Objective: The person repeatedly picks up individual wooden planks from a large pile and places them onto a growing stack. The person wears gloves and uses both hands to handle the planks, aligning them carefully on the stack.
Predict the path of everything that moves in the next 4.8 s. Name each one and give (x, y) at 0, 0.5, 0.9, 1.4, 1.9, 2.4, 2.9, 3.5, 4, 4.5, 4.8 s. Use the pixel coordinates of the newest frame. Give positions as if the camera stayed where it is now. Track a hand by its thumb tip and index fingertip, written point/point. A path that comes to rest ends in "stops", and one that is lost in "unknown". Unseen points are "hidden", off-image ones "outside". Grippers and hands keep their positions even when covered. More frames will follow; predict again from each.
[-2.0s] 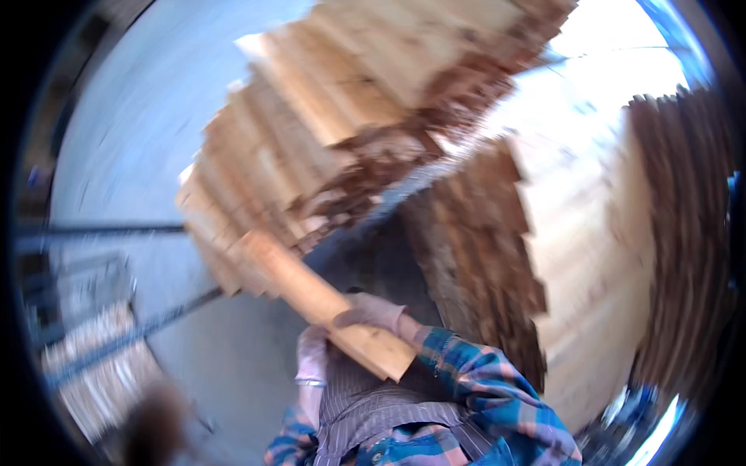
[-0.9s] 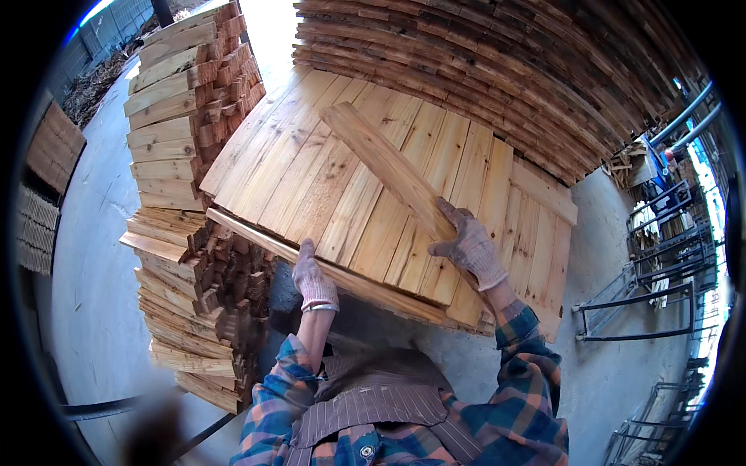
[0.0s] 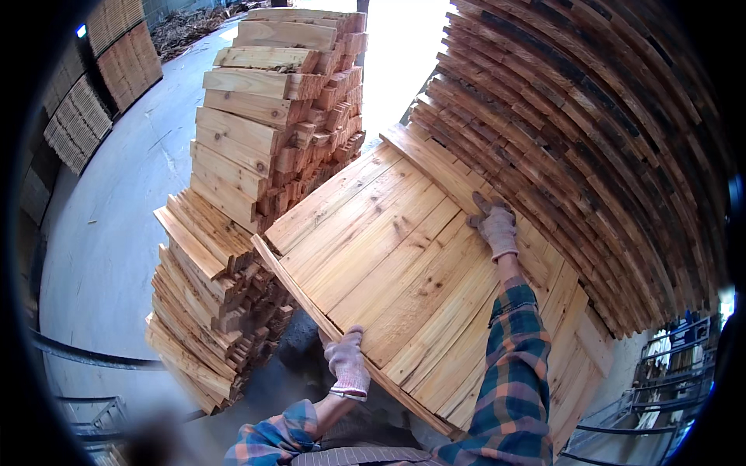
light wooden plank: (463, 189) (523, 244) stops
wooden plank with wavy grain: (338, 340) (335, 349) (388, 287) (427, 341) stops
bundle of wooden planks: (200, 231) (200, 231) (200, 231) (200, 231) (203, 232) (191, 230) (185, 238) (219, 290) (231, 314) (447, 275) (467, 280)
pale wooden plank: hidden hidden hidden hidden hidden hidden hidden hidden hidden (422, 218) (446, 222)
left hand: (355, 347)/(348, 341) (339, 341)/(349, 336) (340, 345)/(325, 328) (224, 323)/(216, 324) (221, 252)/(204, 254) (229, 244)/(208, 241) (194, 257)/(199, 253) (213, 355)/(235, 348) (185, 323)/(211, 312) (424, 290)/(411, 230) (435, 321)/(447, 268)
right hand: (468, 220)/(477, 195) (380, 403)/(380, 349) (423, 346)/(426, 312) (284, 345)/(291, 317) (273, 245)/(269, 253) (265, 246)/(260, 255) (228, 249)/(230, 244) (318, 345)/(328, 342) (263, 320)/(257, 294) (495, 266)/(472, 256) (497, 290)/(474, 268)

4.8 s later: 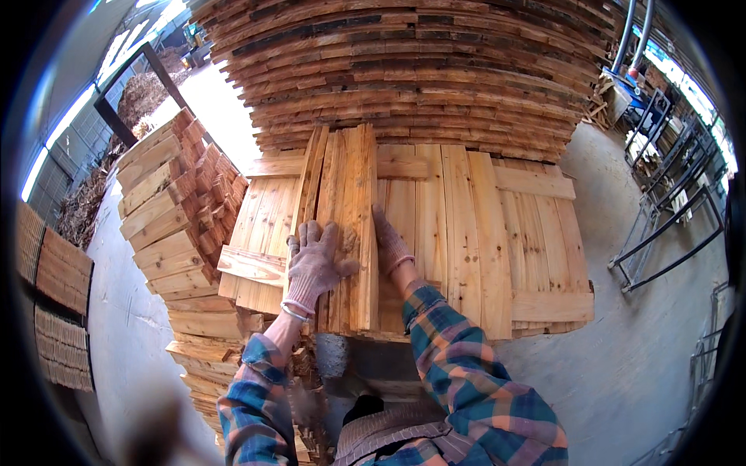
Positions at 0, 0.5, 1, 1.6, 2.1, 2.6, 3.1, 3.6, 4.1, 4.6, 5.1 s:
bundle of wooden planks: (342, 221) (490, 230) (551, 249) (528, 244) (513, 246) (515, 247) (511, 248) (503, 248) (513, 255) (511, 246) (511, 246)
narrow wooden plank: hidden hidden hidden hidden hidden hidden hidden (545, 240) (556, 225) (542, 365) (538, 361)
pale wooden plank: (307, 198) (309, 222) stops
tan wooden plank: (318, 200) (336, 227) stops
left hand: (353, 267)/(330, 226) (492, 280)/(467, 220) (510, 261)/(498, 223) (476, 236)/(468, 211) (454, 237)/(439, 217) (459, 241)/(442, 219) (466, 238)/(450, 216) (473, 238)/(458, 217) (476, 242)/(461, 222) (415, 241)/(405, 221) (413, 256)/(401, 233)
right hand: (378, 210)/(362, 210) (515, 217)/(496, 215) (582, 238)/(580, 231) (583, 239)/(576, 236) (546, 244)/(561, 221) (565, 236)/(568, 223) (539, 246)/(563, 223) (550, 227)/(561, 217) (548, 226)/(554, 212) (562, 356)/(564, 350) (559, 352)/(562, 343)

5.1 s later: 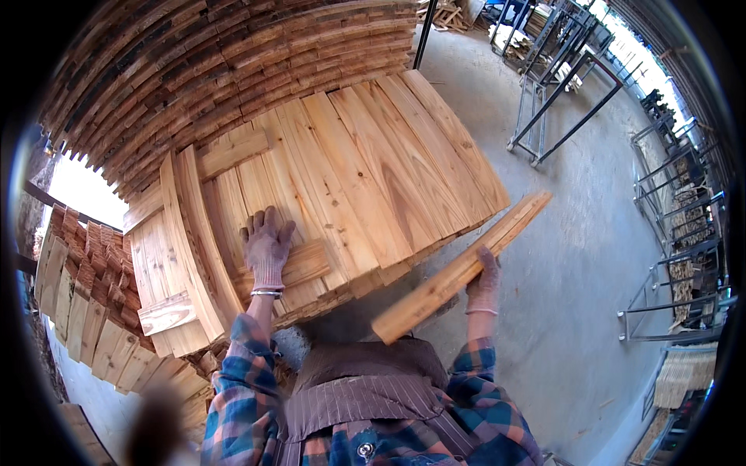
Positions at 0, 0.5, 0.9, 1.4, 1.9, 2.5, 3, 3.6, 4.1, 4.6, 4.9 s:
wooden plank with wavy grain: (240, 287) (240, 287) (240, 287) (240, 287) (240, 287) (244, 289) (211, 303) stops
narrow wooden plank: (464, 268) (508, 148) (464, 127) (358, 109) (350, 108) stops
golden wooden plank: (464, 263) (509, 156) (466, 135) (357, 110) (407, 162) (424, 202) (404, 207) (420, 199) stops
pale wooden plank: (184, 250) (184, 250) (184, 250) (184, 250) (184, 250) (184, 250) (184, 250) (141, 264) (153, 273) (147, 264) (144, 280)
tan wooden plank: (207, 239) (207, 239) (207, 239) (207, 239) (207, 239) (207, 239) (207, 239) (183, 257) (162, 271) (167, 257) (170, 248)
left hand: (289, 226)/(269, 210) (288, 238)/(266, 218) (286, 239)/(264, 220) (293, 234)/(271, 215) (290, 227)/(273, 216) (195, 314)/(157, 289) (206, 321)/(178, 285) (165, 273)/(140, 266) (150, 275)/(150, 276) (148, 268)/(153, 273) (135, 273)/(131, 280)
right hand: (482, 250)/(482, 240) (500, 144)/(500, 130) (471, 140)/(464, 116) (370, 118)/(348, 96) (441, 173)/(400, 148) (385, 249)/(350, 220) (314, 265)/(292, 242) (201, 257)/(204, 251) (170, 271)/(177, 265) (175, 253)/(181, 252) (169, 241)/(176, 240)

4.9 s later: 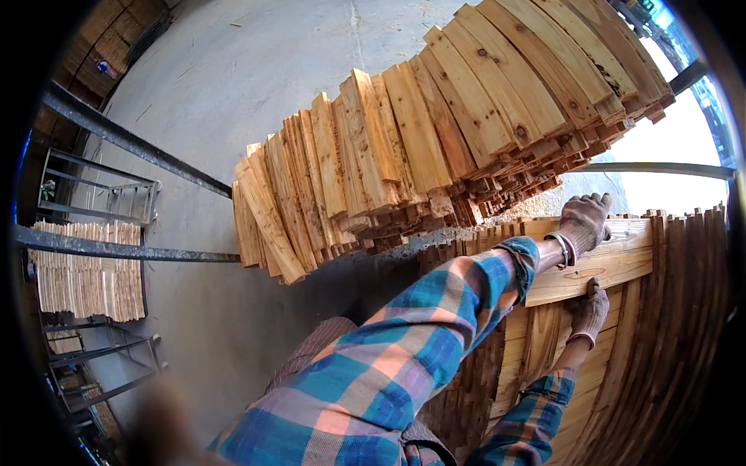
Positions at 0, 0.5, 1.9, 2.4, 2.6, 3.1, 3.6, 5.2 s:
bundle of wooden planks: (361, 146) (361, 146) (365, 207) (403, 233) (534, 310) (565, 385) (562, 386) (571, 370)
left hand: (598, 224)/(593, 205) (340, 204)/(327, 194) (310, 233)/(329, 240) (330, 257)/(354, 254) (451, 342)/(467, 313) (566, 342)/(566, 322) (548, 360)/(579, 343) (563, 284)/(584, 250)
right hand: (596, 277)/(590, 277) (421, 240)/(439, 218) (363, 208)/(357, 211) (403, 273)/(400, 239) (535, 382)/(529, 333) (564, 419)/(559, 413) (553, 429)/(556, 424) (564, 408)/(579, 417)

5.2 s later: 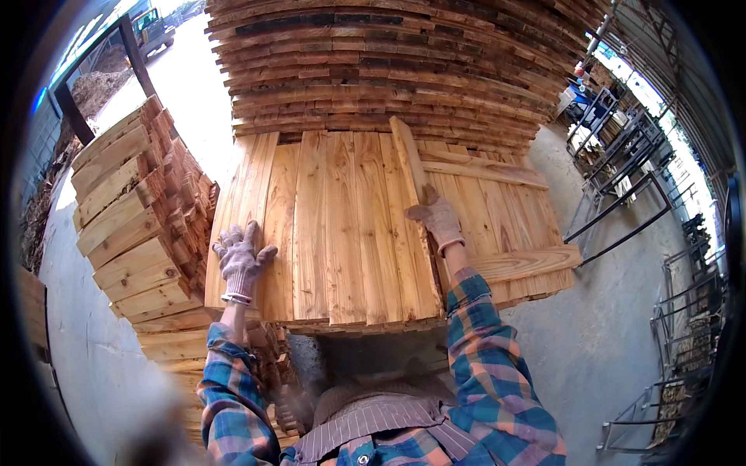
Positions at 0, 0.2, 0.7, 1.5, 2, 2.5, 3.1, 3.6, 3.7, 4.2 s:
bundle of wooden planks: hidden hidden hidden (204, 393) (204, 393) (207, 392) (196, 405) (210, 415) (224, 411) (262, 410)
left hand: (275, 247)/(252, 223) (284, 269)/(266, 246) (316, 292)/(307, 284) (342, 240)/(313, 234) (269, 423)/(267, 436) (247, 396)/(240, 411) (219, 419)/(214, 424) (247, 447)/(256, 435) (269, 450)/(281, 434) (270, 428)/(274, 422)
right hand: (410, 217)/(430, 189) (429, 219)/(440, 198) (430, 206)/(436, 197) (387, 309)/(376, 280) (300, 385)/(287, 368) (257, 370)/(258, 364) (238, 390)/(244, 389) (248, 403)/(251, 395) (253, 390)/(257, 395) (259, 392)/(268, 403)

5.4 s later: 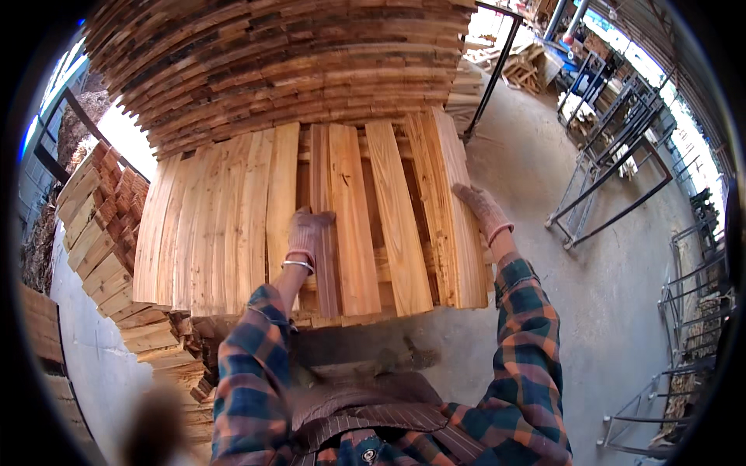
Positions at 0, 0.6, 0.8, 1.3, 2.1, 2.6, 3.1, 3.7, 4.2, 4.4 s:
bundle of wooden planks: (390, 216) (392, 222) (395, 216) (378, 213) (391, 216) (375, 204) stops
straight-grained wooden plank: (463, 210) (451, 215) (465, 208) (456, 207) (479, 197) (475, 180) (388, 307) (395, 236) (391, 220) (343, 208)
left hand: (336, 210)/(329, 212) (373, 230)/(354, 196) (360, 219)/(340, 189) (282, 238)/(260, 217) (277, 240)/(258, 217) (274, 237)/(259, 218) (303, 322)/(312, 322) (335, 293)/(339, 304) (253, 302)/(243, 294) (221, 257)/(202, 256)
right hand: (457, 188)/(456, 191) (456, 188)/(457, 177) (473, 188)/(468, 178) (461, 188)/(462, 188) (466, 199)/(489, 165) (471, 221)/(490, 176) (392, 314)/(368, 304) (409, 273)/(389, 234) (407, 249)/(391, 216) (378, 236)/(360, 205)

